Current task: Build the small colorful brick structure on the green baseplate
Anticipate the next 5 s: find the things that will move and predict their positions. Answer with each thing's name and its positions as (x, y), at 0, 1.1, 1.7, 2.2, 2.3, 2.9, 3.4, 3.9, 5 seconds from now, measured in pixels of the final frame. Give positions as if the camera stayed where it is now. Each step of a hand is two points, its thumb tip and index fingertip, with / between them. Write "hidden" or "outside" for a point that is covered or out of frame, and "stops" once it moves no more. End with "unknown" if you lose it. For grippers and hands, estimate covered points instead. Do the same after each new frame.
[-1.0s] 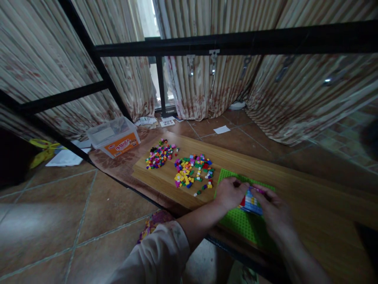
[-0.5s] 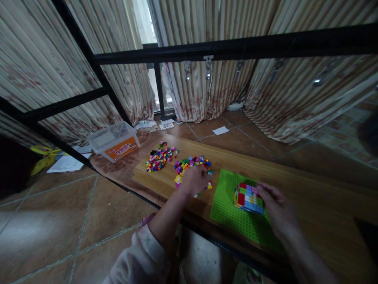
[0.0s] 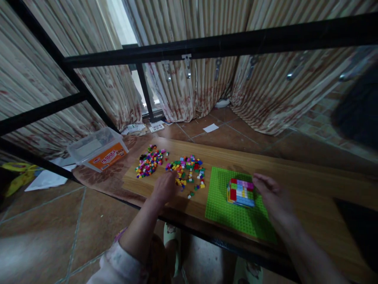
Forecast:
long yellow brick: hidden (243, 185) (252, 188) (248, 187) stops
left hand: (179, 187)/(179, 179) (246, 192)/(249, 186) (229, 176)/(230, 173) (238, 180)/(238, 177) (240, 181)/(238, 177) (242, 183)/(240, 179) (242, 183)/(241, 179) (240, 177)/(240, 177) (176, 170)/(180, 169)
right hand: (253, 178)/(252, 176) (251, 188)/(243, 182) (258, 189)/(256, 187) (253, 189)/(252, 188) (252, 188)/(252, 187) (253, 187)/(252, 187) (252, 184)/(253, 187) (262, 181)/(260, 186) (259, 183)/(257, 186)

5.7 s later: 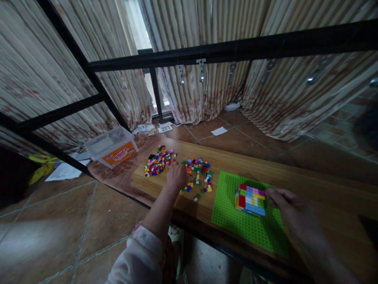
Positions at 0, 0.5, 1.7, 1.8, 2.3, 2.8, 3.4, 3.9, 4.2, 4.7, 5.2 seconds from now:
long yellow brick: hidden hidden hidden (225, 177) (258, 193) (259, 196) stops
left hand: (189, 179)/(186, 174) (184, 177)/(185, 173) (203, 172)/(203, 172) (218, 178)/(220, 179) (252, 195)/(254, 194) (243, 186)/(246, 182) (253, 190)/(250, 184) (252, 191)/(253, 185) (239, 178)/(244, 179) (247, 187)/(250, 186) (228, 171)/(232, 174)
right hand: (267, 191)/(266, 193) (267, 190)/(265, 192) (273, 185)/(269, 187) (270, 188)/(267, 186) (266, 197)/(259, 194) (265, 198)/(262, 198) (263, 197)/(265, 199) (265, 197)/(267, 199) (275, 189)/(271, 194) (260, 191)/(257, 191) (276, 188)/(268, 191)

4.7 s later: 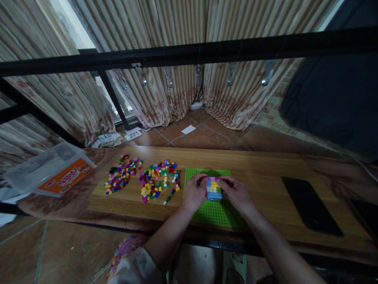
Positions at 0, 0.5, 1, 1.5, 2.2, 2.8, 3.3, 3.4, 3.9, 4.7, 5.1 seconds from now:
small green brick: hidden hidden hidden hidden hidden hidden (209, 183) (213, 184) (219, 189) stops
left hand: (207, 179)/(210, 177) (189, 168)/(194, 170) (157, 176)/(161, 179) (152, 185)/(157, 184) (158, 184)/(165, 182) (165, 185)/(169, 184) (206, 186)/(210, 183) (210, 187)/(214, 184) (205, 182)/(209, 179) (212, 184)/(212, 176) (216, 185)/(213, 175)
right hand: (216, 179)/(216, 180) (227, 173)/(224, 177) (226, 174)/(224, 175) (223, 176)/(222, 177) (223, 177)/(222, 177) (222, 176)/(222, 177) (217, 181)/(214, 180) (216, 185)/(214, 182) (223, 189)/(220, 186) (218, 188)/(221, 187) (220, 188)/(220, 187)

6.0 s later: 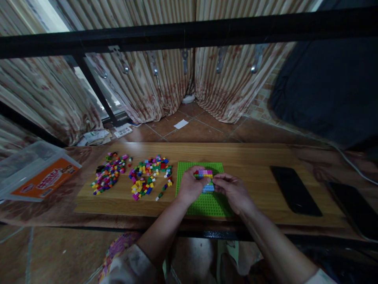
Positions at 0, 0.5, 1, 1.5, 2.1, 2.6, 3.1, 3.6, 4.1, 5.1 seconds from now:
left hand: (209, 179)/(206, 170) (203, 173)/(203, 169) (179, 161)/(180, 159) (139, 174)/(146, 170) (143, 181)/(149, 179) (144, 183)/(150, 179) (146, 176)/(152, 173) (160, 173)/(166, 171) (163, 172)/(164, 172) (164, 169)/(166, 170)
right hand: (212, 179)/(215, 179) (214, 174)/(216, 179) (210, 176)/(211, 180) (214, 174)/(213, 176) (214, 175)/(214, 176) (213, 174)/(213, 176) (213, 173)/(213, 175) (213, 174)/(213, 175) (212, 172)/(212, 176) (217, 167)/(217, 171)

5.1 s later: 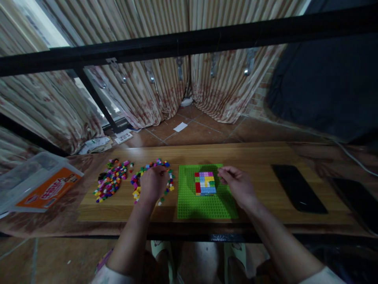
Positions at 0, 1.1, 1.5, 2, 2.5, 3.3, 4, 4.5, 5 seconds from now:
small green brick: hidden (218, 178) (212, 184) stops
left hand: (165, 173)/(168, 174) (193, 174)/(193, 175) (200, 181)/(197, 173) (210, 183)/(199, 170) (210, 183)/(201, 170) (210, 182)/(200, 171) (203, 178)/(202, 172) (201, 185)/(200, 175) (190, 182)/(191, 177)
right hand: (218, 169)/(218, 173) (220, 180)/(217, 180) (213, 187)/(213, 188) (213, 185)/(215, 186) (216, 181)/(215, 179) (214, 184)/(216, 181) (210, 180)/(213, 184) (211, 180)/(212, 183) unknown

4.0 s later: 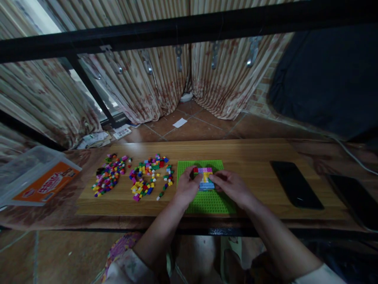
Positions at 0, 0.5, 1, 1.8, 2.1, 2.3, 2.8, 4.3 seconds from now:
left hand: (201, 174)/(200, 167) (199, 180)/(199, 171) (189, 178)/(190, 172) (140, 198)/(136, 188) (145, 188)/(143, 185) (144, 184)/(147, 182) (147, 182)/(146, 177) (140, 181)/(146, 177)

